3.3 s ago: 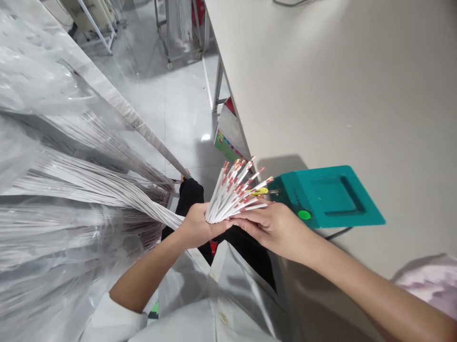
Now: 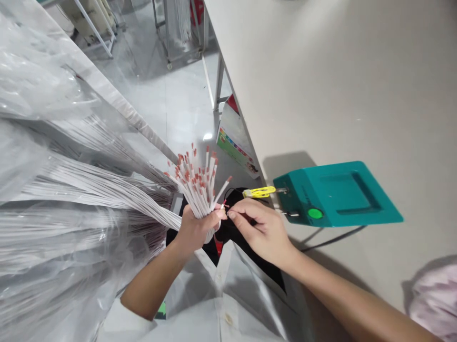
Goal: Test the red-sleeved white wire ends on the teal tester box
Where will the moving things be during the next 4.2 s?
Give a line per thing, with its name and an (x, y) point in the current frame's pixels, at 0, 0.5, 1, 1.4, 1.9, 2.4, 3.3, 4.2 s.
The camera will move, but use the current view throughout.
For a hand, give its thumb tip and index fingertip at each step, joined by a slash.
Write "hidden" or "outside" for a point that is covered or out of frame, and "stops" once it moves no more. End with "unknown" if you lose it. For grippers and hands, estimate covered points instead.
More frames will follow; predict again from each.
bundle of white wires with red-sleeved ends: (200, 190) (205, 193) (201, 192) (204, 193) (203, 192) (214, 196) (217, 193) (228, 178)
left hand: (224, 212)/(223, 216) (227, 216)/(225, 219) (223, 214)/(224, 217) (225, 217)/(225, 219) (224, 214)/(224, 215) (229, 219)/(228, 223) (238, 214)/(234, 207) (251, 201)/(244, 191)
right hand: (234, 211)/(231, 219) (231, 204)/(230, 213) (231, 207)/(231, 218) (232, 207)/(228, 211) (241, 207)/(237, 201) (236, 217)/(230, 213) (259, 212)/(255, 208) (284, 189)/(275, 195)

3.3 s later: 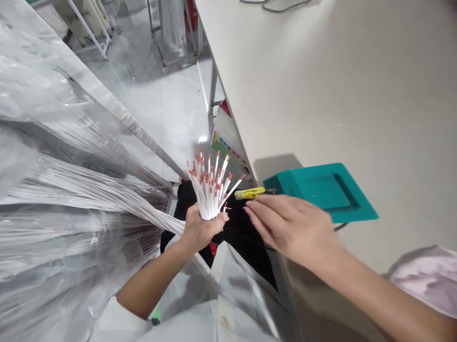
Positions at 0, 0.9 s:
bundle of white wires with red-sleeved ends: (210, 194) (220, 179)
left hand: (229, 215)/(226, 208) (241, 202)/(235, 192)
right hand: (249, 212)/(245, 208) (272, 189)/(264, 195)

